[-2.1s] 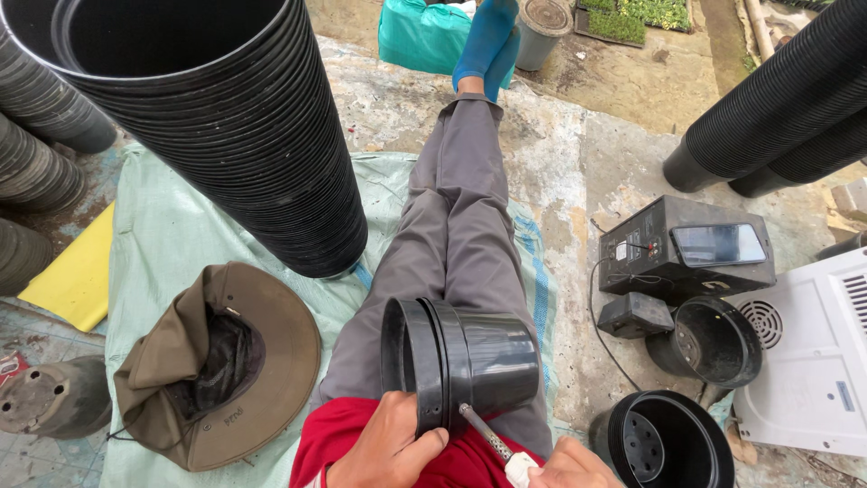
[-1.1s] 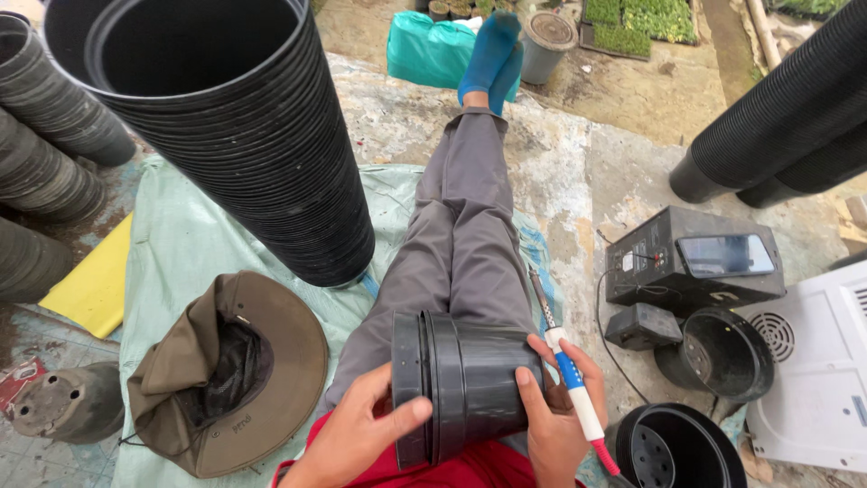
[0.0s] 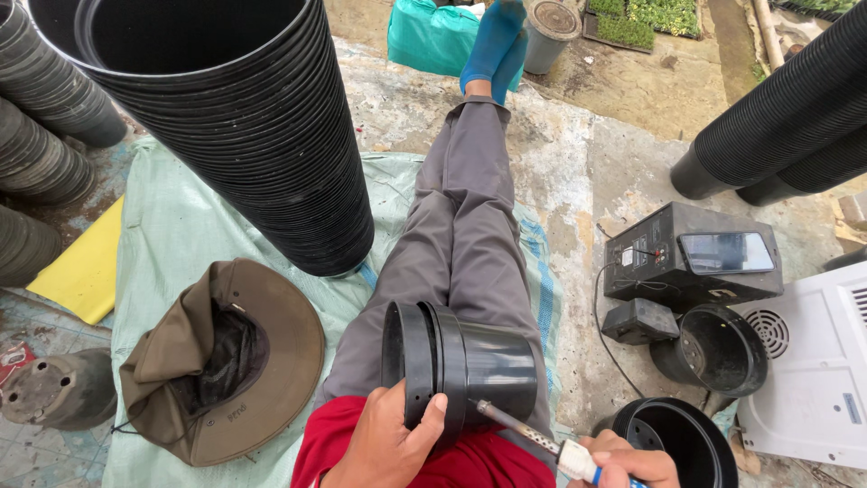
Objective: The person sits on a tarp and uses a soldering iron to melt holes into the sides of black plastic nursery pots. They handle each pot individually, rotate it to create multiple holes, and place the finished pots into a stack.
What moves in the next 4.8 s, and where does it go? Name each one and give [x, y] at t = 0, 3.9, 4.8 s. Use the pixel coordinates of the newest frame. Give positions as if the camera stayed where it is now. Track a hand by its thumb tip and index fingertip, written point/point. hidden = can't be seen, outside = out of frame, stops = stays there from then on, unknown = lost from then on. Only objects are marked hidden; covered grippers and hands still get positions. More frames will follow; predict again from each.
blue and white soldering iron: [576, 461] outside outside
black plastic pot with rim holes: [417, 366] [666, 483] [616, 399]
short stack of black pots: [671, 445] [671, 445] [691, 487]
left hand: [439, 401]/[433, 408] outside [612, 421]/[615, 436]
right hand: [616, 456]/[618, 457] outside outside

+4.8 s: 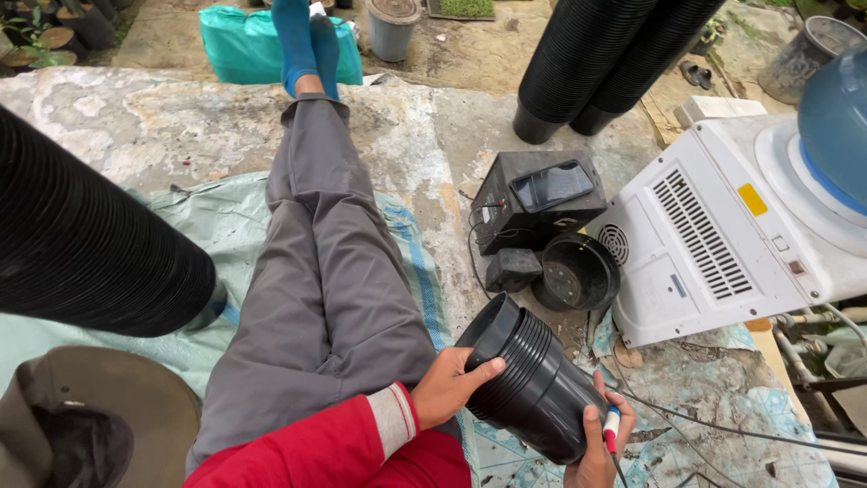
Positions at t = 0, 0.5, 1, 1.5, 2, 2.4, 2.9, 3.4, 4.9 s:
blue and white soldering iron: [612, 420] [609, 421] [612, 420] [645, 422] [575, 424] [618, 409] [606, 424] [609, 432] [526, 371]
black plastic pot with rim holes: [499, 342] [495, 336] [491, 330] [472, 313] [462, 319] [482, 346] [471, 335] [467, 332] [415, 294]
black plastic nursery pot: hidden hidden hidden [513, 337] [512, 367] [538, 398] [550, 380] [553, 388] [464, 342]
short stack of black pots: [549, 396] [548, 391] [548, 385] [567, 392] [515, 432] [497, 443] [497, 443] hidden [502, 341]
left hand: [498, 362]/[508, 374] [498, 352]/[499, 371] [502, 349]/[501, 364] [478, 317]/[485, 331] [480, 344]/[462, 366] [507, 374]/[486, 393] [493, 382]/[481, 397] [488, 398]/[479, 403] [473, 349]/[449, 362]
right hand: [591, 399]/[611, 393] [578, 406]/[614, 385] [588, 403]/[615, 388] [600, 415]/[651, 376] [542, 420]/[579, 385] [603, 399]/[618, 390] [592, 410]/[598, 369] [583, 419]/[604, 364] [491, 354]/[517, 335]

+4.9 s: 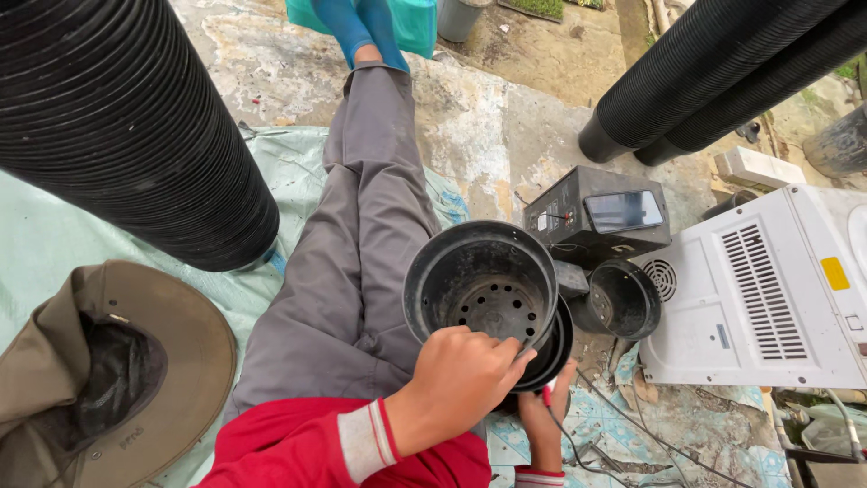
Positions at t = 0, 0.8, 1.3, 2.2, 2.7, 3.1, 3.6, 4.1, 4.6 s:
blue and white soldering iron: [550, 386] [636, 437] [658, 466] [635, 412] [585, 397] [549, 400] [544, 404] [487, 418] [480, 414]
black plastic pot with rim holes: [481, 291] [526, 347] [557, 343] [380, 324] [366, 302] [364, 291] [366, 288] [360, 296] [359, 298]
black plastic nursery pot: [522, 350] [551, 426] [571, 420] [433, 369] [427, 327] [431, 310] stops
short stack of black pots: [545, 355] [587, 411] stops
left hand: [530, 359]/[502, 366] [562, 412]/[531, 408] [578, 418]/[556, 405] [391, 379]/[385, 361] [398, 358]/[391, 325] [408, 349]/[395, 324] [402, 350]/[388, 313] [385, 350]/[373, 340] [389, 350]/[379, 336]
right hand: [519, 362]/[548, 350] [606, 400]/[641, 421] [661, 438]/[660, 449] [676, 431]/[661, 419] [609, 401]/[596, 407] [572, 408]/[564, 405] [573, 412]/[560, 408] [505, 426]/[511, 416] [499, 422]/[504, 413]

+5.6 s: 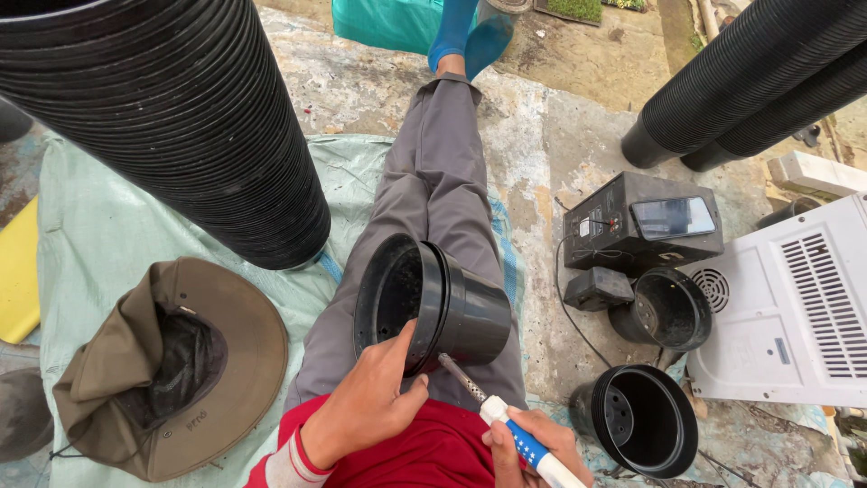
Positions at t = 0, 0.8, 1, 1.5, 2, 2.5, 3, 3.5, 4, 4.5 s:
blue and white soldering iron: [499, 415] [552, 333] [546, 335] [544, 338] [582, 424] [548, 428] [535, 428] [522, 424] [605, 324] [558, 327]
black plastic pot with rim holes: [404, 305] [412, 329] [405, 334] [405, 324] [410, 328] [408, 332] [410, 330] [414, 333] [436, 306] [404, 333]
black plastic nursery pot: [469, 316] [473, 341] [467, 342] [470, 332] [479, 338] [479, 336] [481, 337] [482, 338] [511, 321] [469, 338]
left hand: [424, 378]/[416, 314] [406, 411]/[427, 374] [414, 367]/[430, 328] [437, 357]/[431, 319] [438, 364]/[436, 334] [437, 367]/[437, 336] [439, 371]/[439, 340] [442, 376]/[442, 345] [446, 392]/[448, 363] [404, 314]/[415, 296]
right hand: [506, 424]/[523, 412] [530, 341]/[563, 326] [518, 351]/[555, 334] [518, 354]/[551, 335] [620, 433]/[604, 426] [576, 430]/[570, 423] [548, 428]/[557, 415] [524, 427]/[538, 411] [621, 337]/[616, 324] [572, 338]/[572, 323]

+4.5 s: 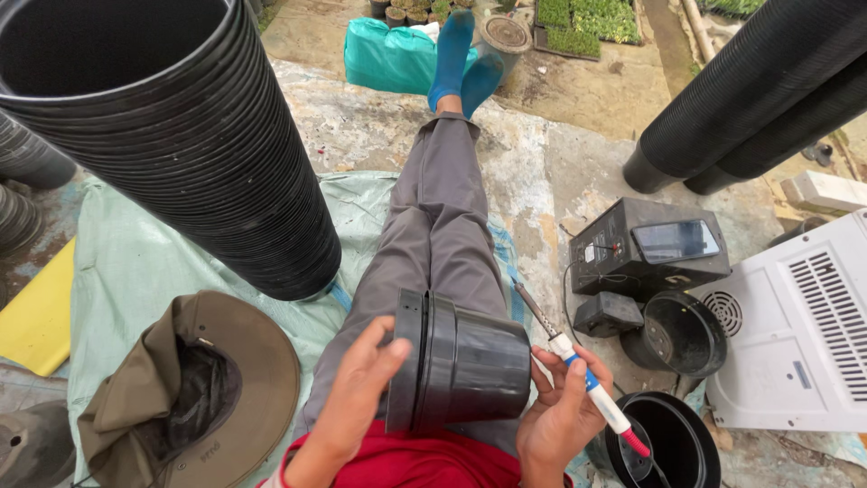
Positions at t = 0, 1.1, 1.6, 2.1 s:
blue and white soldering iron: [566, 352] [557, 371] [595, 447] [561, 462]
left hand: [411, 341]/[422, 324] [431, 379]/[433, 389] [447, 405]/[436, 410] [444, 403]/[436, 406]
right hand: [580, 363]/[580, 349] [571, 382]/[569, 367] [624, 462]/[612, 456] [580, 468]/[579, 453]

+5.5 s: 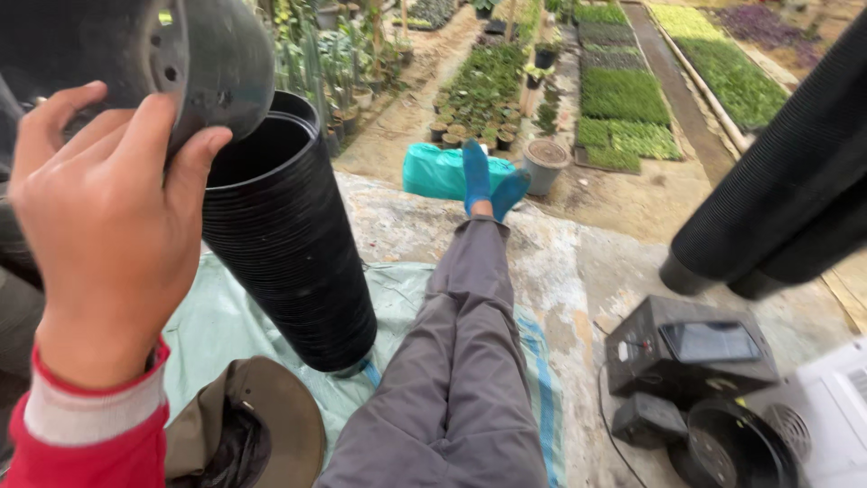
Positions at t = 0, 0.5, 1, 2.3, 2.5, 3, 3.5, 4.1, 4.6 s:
black plastic pot with rim holes: [108, 61] outside outside [590, 449] [602, 459] outside [514, 426] [455, 411] [454, 412]
black plastic nursery pot: hidden hidden hidden outside outside outside [581, 486] [509, 456] [513, 443]
left hand: [221, 157]/[181, 138] outside outside [594, 462]/[598, 480] [604, 475]/outside outside [513, 436]/[514, 453] [469, 463]/[465, 448] [478, 460]/[463, 429]

